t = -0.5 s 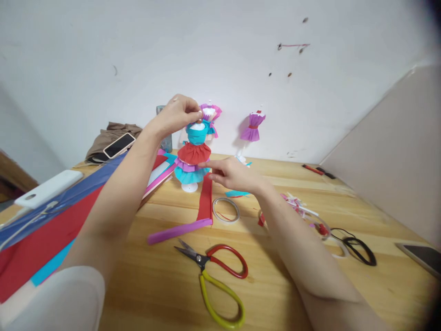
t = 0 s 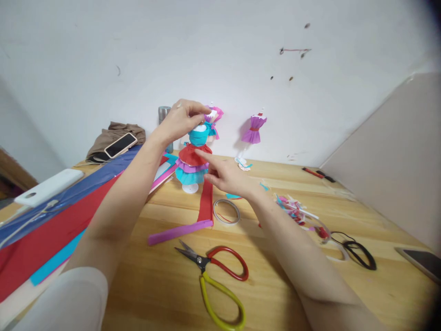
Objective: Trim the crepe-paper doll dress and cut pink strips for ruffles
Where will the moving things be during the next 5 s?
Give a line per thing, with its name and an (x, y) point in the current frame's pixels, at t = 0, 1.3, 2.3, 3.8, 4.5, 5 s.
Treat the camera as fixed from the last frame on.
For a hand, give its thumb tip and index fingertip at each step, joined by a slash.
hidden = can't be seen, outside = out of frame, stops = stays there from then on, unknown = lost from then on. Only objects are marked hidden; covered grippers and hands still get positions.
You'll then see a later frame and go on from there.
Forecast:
right hand: (208, 176)/(193, 155) (205, 181)/(190, 170) (219, 168)/(212, 169) (199, 154)/(196, 143) (219, 269)/(204, 258) (216, 279)/(196, 263)

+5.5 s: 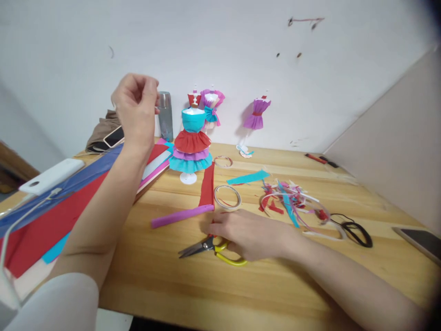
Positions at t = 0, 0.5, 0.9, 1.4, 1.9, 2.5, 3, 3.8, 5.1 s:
pink-purple crepe-paper strip: (183, 216) (183, 215) (205, 199) (227, 183) (230, 180) (228, 181) (227, 174) (240, 161) (243, 150)
left hand: (158, 81)/(160, 91) (218, 169)/(215, 177) (231, 187)/(227, 187) (244, 175)/(237, 182) (241, 178)/(242, 180) (236, 171)/(242, 175) (236, 162)/(239, 168) (227, 164)/(225, 165) (220, 154)/(219, 146)

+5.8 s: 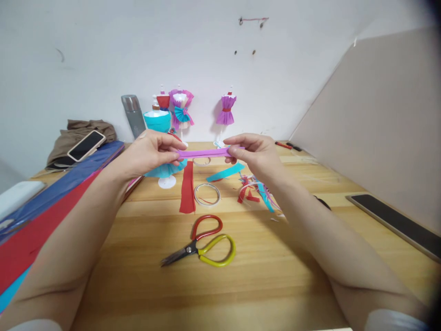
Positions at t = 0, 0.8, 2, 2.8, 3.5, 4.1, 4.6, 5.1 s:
scissors with red and yellow handles: (199, 246) (199, 246) (199, 246) (199, 246) (199, 246) (199, 247) (204, 237) (252, 161)
pink-purple crepe-paper strip: (205, 153) (198, 188) (225, 167) (226, 168) (200, 177) (193, 174) (193, 172) (189, 165)
left hand: (186, 158)/(186, 151) (217, 183)/(209, 192) (221, 186)/(213, 193) (215, 195)/(211, 196) (214, 168)/(209, 175) (207, 164)/(203, 167) (208, 164)/(202, 166) (203, 153)/(198, 158)
right hand: (223, 150)/(224, 146) (213, 173)/(211, 177) (229, 152)/(237, 155) (228, 148)/(239, 155) (219, 173)/(227, 178) (205, 249)/(190, 240) (222, 235)/(198, 233) (239, 175)/(235, 161)

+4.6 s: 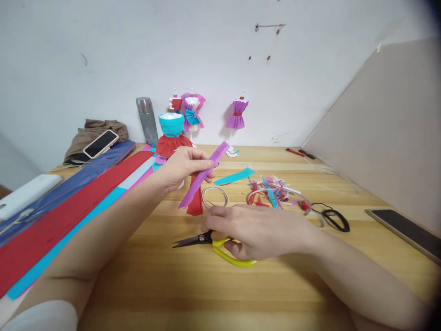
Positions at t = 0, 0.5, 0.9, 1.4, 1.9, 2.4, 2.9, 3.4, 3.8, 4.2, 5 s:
scissors with red and yellow handles: (213, 239) (268, 165) (246, 170) (246, 170) (246, 168) (249, 168) (262, 185) (189, 247) stops
pink-purple crepe-paper strip: (204, 174) (201, 166) (205, 173) (205, 173) (205, 174) (201, 178) (195, 168) (196, 166) (196, 167) (196, 168) (211, 175)
small pink-purple paper offcut: hidden hidden hidden hidden hidden hidden (217, 200) (217, 200) (227, 193) (238, 185) (244, 193)
left hand: (220, 166)/(213, 169) (217, 156)/(210, 160) (222, 163)/(217, 165) (222, 164)/(220, 166) (222, 164)/(216, 168) (221, 164)/(214, 168) (212, 149)/(205, 155) (211, 146)/(205, 154) (210, 148)/(204, 155) (210, 148)/(205, 152) (220, 158)/(216, 163)
right hand: (231, 239)/(206, 235) (254, 179)/(248, 165) (238, 183)/(225, 170) (236, 181)/(223, 170) (236, 180)/(223, 171) (236, 177)/(232, 171) (260, 190)/(259, 193) (202, 229)/(201, 228) (215, 198)/(217, 202) (239, 180)/(243, 188) (207, 188)/(206, 184)

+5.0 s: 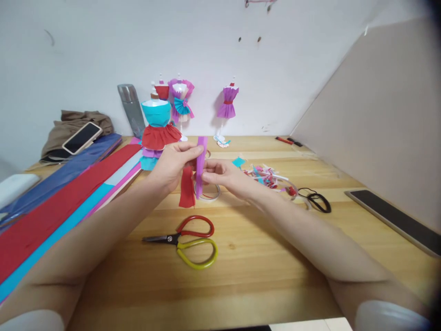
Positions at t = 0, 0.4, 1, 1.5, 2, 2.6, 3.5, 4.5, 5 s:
scissors with red and yellow handles: (181, 240) (181, 240) (181, 240) (181, 240) (181, 240) (181, 240) (190, 198) (228, 165) (226, 164)
pink-purple crepe-paper strip: (201, 166) (210, 165) (207, 162) (206, 158) (200, 152) (194, 144) (123, 87) (177, 128) (179, 131)
left hand: (209, 148)/(206, 154) (218, 148)/(210, 152) (224, 160)/(215, 162) (207, 159)/(210, 156) (208, 152)/(208, 154) (200, 141)/(198, 144) (129, 82)/(131, 94) (187, 119)/(182, 133) (191, 122)/(186, 135)
right hand: (196, 180)/(196, 176) (202, 172)/(208, 172) (202, 171)/(212, 174) (207, 162)/(214, 166) (207, 163)/(215, 163) (217, 146)/(223, 153) (197, 212)/(174, 194) (222, 165)/(204, 162) (212, 161)/(208, 165)

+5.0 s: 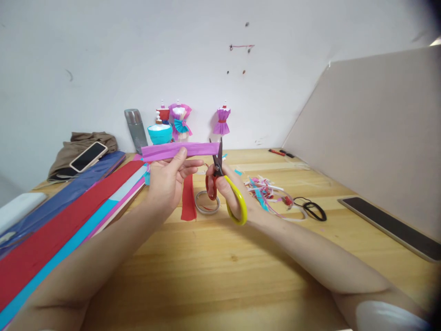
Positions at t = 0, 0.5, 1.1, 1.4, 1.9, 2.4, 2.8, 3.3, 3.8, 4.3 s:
scissors with red and yellow handles: (223, 178) (221, 177) (223, 178) (201, 228) (203, 247) (206, 249) stops
pink-purple crepe-paper strip: (181, 151) (181, 151) (178, 149) (149, 129) (146, 123) (158, 128) (158, 129) (199, 162) (201, 167) (208, 160)
left hand: (192, 144)/(188, 154) (194, 144)/(189, 157) (190, 141)/(184, 151) (156, 125)/(156, 131) (152, 119)/(157, 128) (164, 124)/(169, 133) (168, 124)/(166, 128) (206, 160)/(207, 167) (211, 166)/(205, 171) (202, 153)/(196, 160)
right hand: (211, 176)/(208, 179) (210, 173)/(206, 179) (213, 165)/(208, 175) (190, 240)/(198, 222) (197, 264)/(194, 238) (196, 235)/(198, 237) (183, 231)/(185, 235) unknown

